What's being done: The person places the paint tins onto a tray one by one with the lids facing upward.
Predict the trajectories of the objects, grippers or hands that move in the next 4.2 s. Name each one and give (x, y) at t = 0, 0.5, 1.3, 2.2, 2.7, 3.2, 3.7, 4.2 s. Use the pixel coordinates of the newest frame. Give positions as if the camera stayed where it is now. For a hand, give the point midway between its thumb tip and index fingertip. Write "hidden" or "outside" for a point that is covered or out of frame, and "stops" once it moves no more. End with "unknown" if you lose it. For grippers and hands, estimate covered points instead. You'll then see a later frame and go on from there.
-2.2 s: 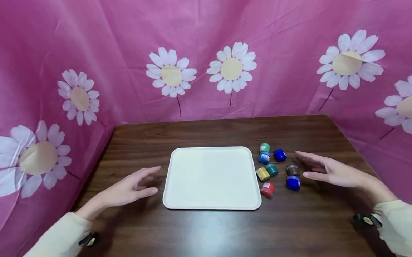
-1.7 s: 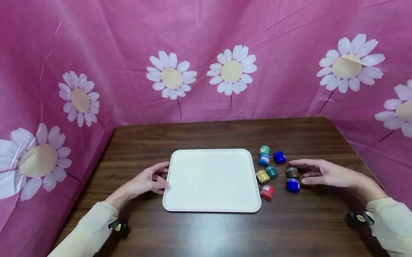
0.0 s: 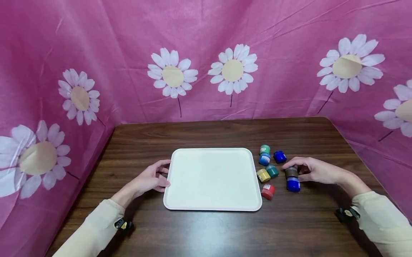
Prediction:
brown paint tin: (291, 172) (291, 172) (287, 169) (246, 154) (219, 155) (200, 155) (191, 156) (188, 155)
right hand: (295, 176) (296, 175) (292, 169) (252, 157) (223, 157) (203, 159) (193, 159) (188, 158)

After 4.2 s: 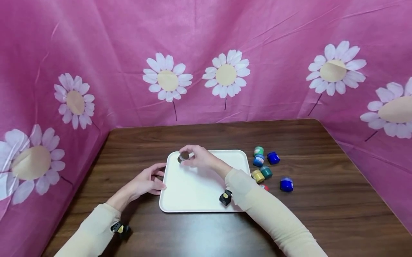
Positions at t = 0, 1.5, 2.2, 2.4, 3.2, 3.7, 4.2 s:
right hand: (184, 160) (181, 162) (181, 161) (181, 161) (185, 158) (209, 160) (248, 174)

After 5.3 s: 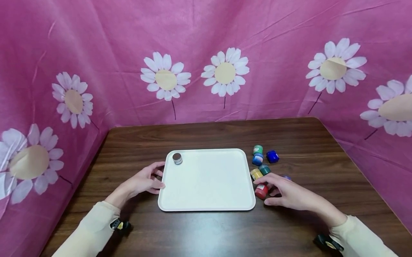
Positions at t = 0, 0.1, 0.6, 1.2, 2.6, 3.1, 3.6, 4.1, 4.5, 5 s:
red paint tin: (261, 191) (261, 191) (261, 192) (263, 193) (261, 194) (257, 191) (249, 185) (234, 180) (220, 173) (208, 163)
right hand: (265, 195) (264, 195) (264, 197) (265, 200) (264, 200) (260, 198) (251, 192) (236, 186) (221, 178) (210, 166)

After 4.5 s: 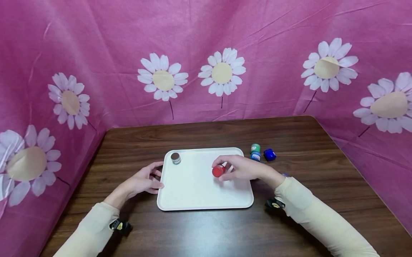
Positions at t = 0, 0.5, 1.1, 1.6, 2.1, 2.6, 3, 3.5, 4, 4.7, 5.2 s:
red paint tin: (218, 171) (206, 162) (199, 156) (197, 153) (194, 154) stops
right hand: (220, 176) (208, 165) (200, 160) (197, 155) stops

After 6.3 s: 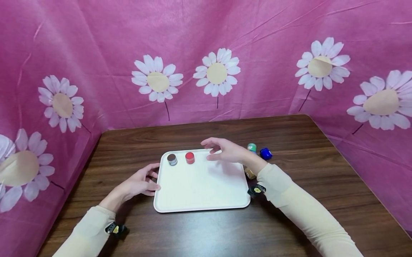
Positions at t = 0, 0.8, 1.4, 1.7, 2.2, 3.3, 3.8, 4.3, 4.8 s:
right hand: (208, 152) (252, 163) (285, 166) (289, 168) (289, 174) (282, 177) (283, 178) stops

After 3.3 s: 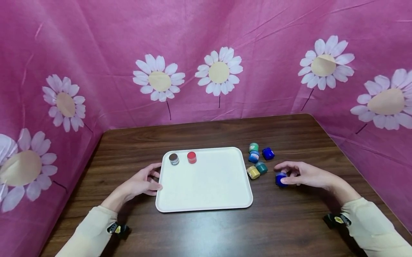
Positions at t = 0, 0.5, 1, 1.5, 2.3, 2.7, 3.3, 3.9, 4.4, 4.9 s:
dark blue paint tin: (281, 179) (282, 180) (282, 181) (282, 180) (281, 180) (280, 172) (264, 165) (241, 156) (221, 154) (213, 154)
right hand: (285, 177) (285, 177) (286, 180) (286, 180) (284, 181) (282, 173) (266, 166) (242, 159) (222, 156) (213, 157)

